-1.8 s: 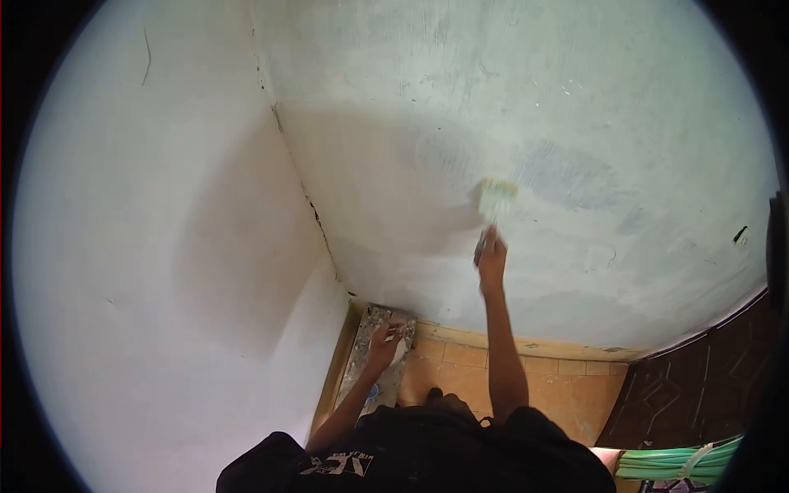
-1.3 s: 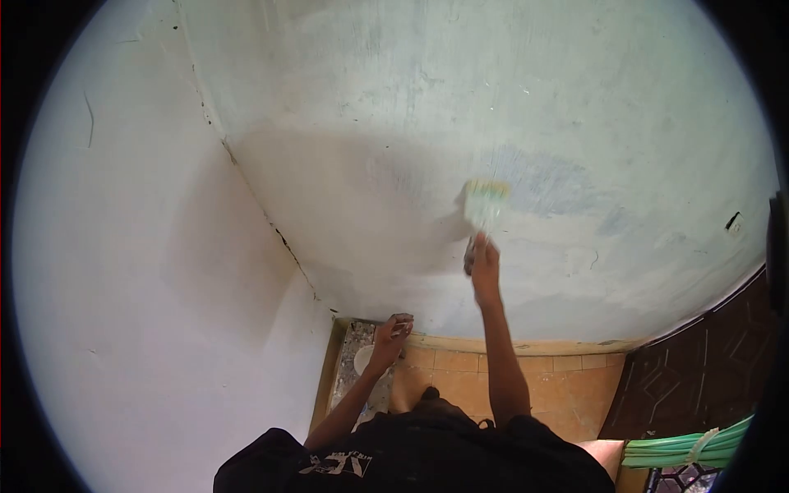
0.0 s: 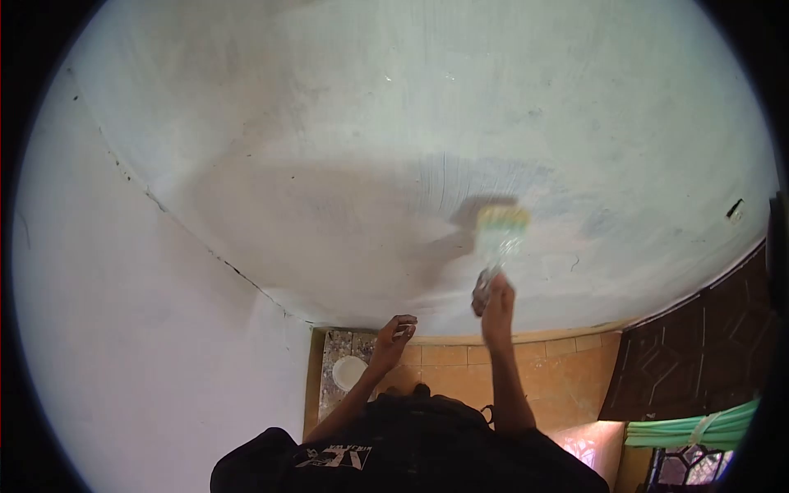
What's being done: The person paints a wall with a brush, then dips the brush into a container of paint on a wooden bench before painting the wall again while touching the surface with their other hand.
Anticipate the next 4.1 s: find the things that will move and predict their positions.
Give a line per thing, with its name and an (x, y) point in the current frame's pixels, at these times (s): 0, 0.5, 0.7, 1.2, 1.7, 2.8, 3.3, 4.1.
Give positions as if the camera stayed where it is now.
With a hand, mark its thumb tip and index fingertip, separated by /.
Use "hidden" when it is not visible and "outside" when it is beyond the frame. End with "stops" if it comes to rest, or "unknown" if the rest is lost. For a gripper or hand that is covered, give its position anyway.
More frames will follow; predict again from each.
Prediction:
wide paint brush: (499, 240) (489, 272) (558, 217) (588, 240) (579, 264) (623, 251) (638, 256) (636, 261)
left hand: (413, 327)/(413, 320) (422, 321)/(424, 315) (436, 326)/(438, 319) (477, 318)/(477, 312) (533, 312)/(532, 302) (532, 316)/(532, 310) (540, 313)/(540, 308) (604, 306)/(602, 301)
right hand: (501, 272)/(480, 287) (494, 293)/(476, 302) (554, 246)/(532, 258) (585, 266)/(567, 281) (581, 286)/(571, 303) (622, 270)/(606, 280) (635, 275)/(621, 287) (635, 277)/(628, 291)

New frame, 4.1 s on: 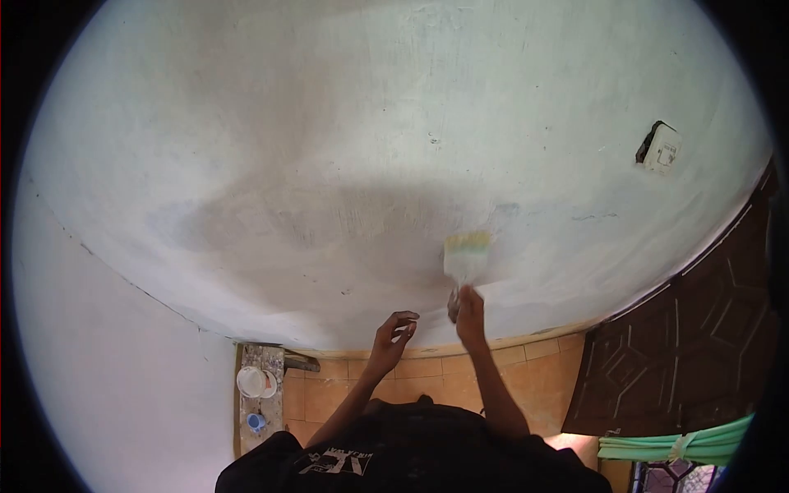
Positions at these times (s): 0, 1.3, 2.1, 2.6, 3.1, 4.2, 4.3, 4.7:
wide paint brush: (466, 263) (503, 228) (504, 283) (533, 276) (570, 260) (618, 243) (630, 226) (634, 242)
left hand: (413, 325)/(414, 318) (412, 331)/(414, 324) (412, 345)/(416, 339) (444, 341)/(447, 335) (509, 324)/(509, 318) (549, 306)/(548, 293) stops
right hand: (463, 286)/(457, 304) (502, 254)/(488, 277) (504, 304)/(491, 323) (535, 296)/(524, 314) (572, 280)/(563, 298) (621, 262)/(608, 281) (633, 246)/(620, 265) (637, 261)/(627, 280)

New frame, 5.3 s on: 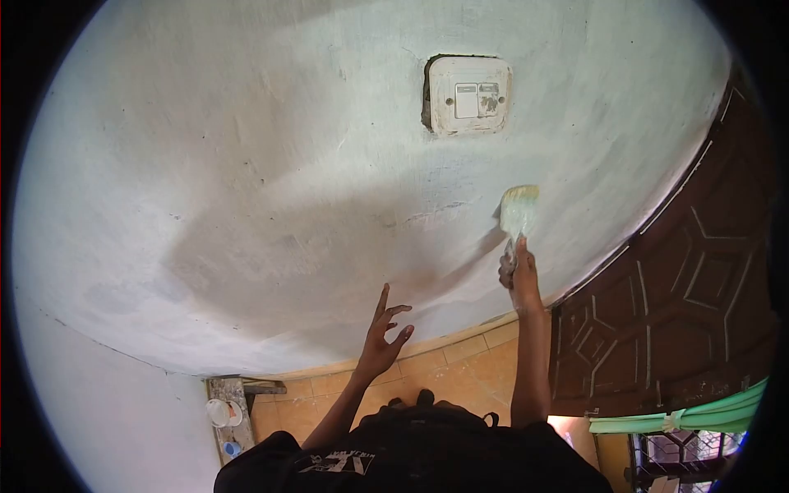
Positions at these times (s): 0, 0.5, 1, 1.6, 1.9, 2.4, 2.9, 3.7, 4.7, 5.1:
wide paint brush: (518, 216) (508, 223) (525, 200) (516, 214) (524, 235) (537, 234) (535, 240) (523, 215) (506, 229) (501, 232)
left hand: (411, 328)/(409, 308) (409, 328)/(406, 305) (409, 339)/(407, 319) (409, 345)/(410, 328) (429, 335)/(430, 320) (503, 301)/(502, 283) (500, 294)/(494, 279) (494, 291)/(487, 276) (491, 297)/(485, 282) (479, 297)/(473, 282)
right hand: (522, 237)/(516, 264) (511, 243)/(505, 269) (527, 234)/(517, 240) (508, 238)/(502, 254) (521, 258)/(514, 273) (541, 257)/(533, 272) (543, 260)/(536, 277) (527, 233)/(521, 249) (514, 248)/(510, 265) (511, 256)/(507, 272)

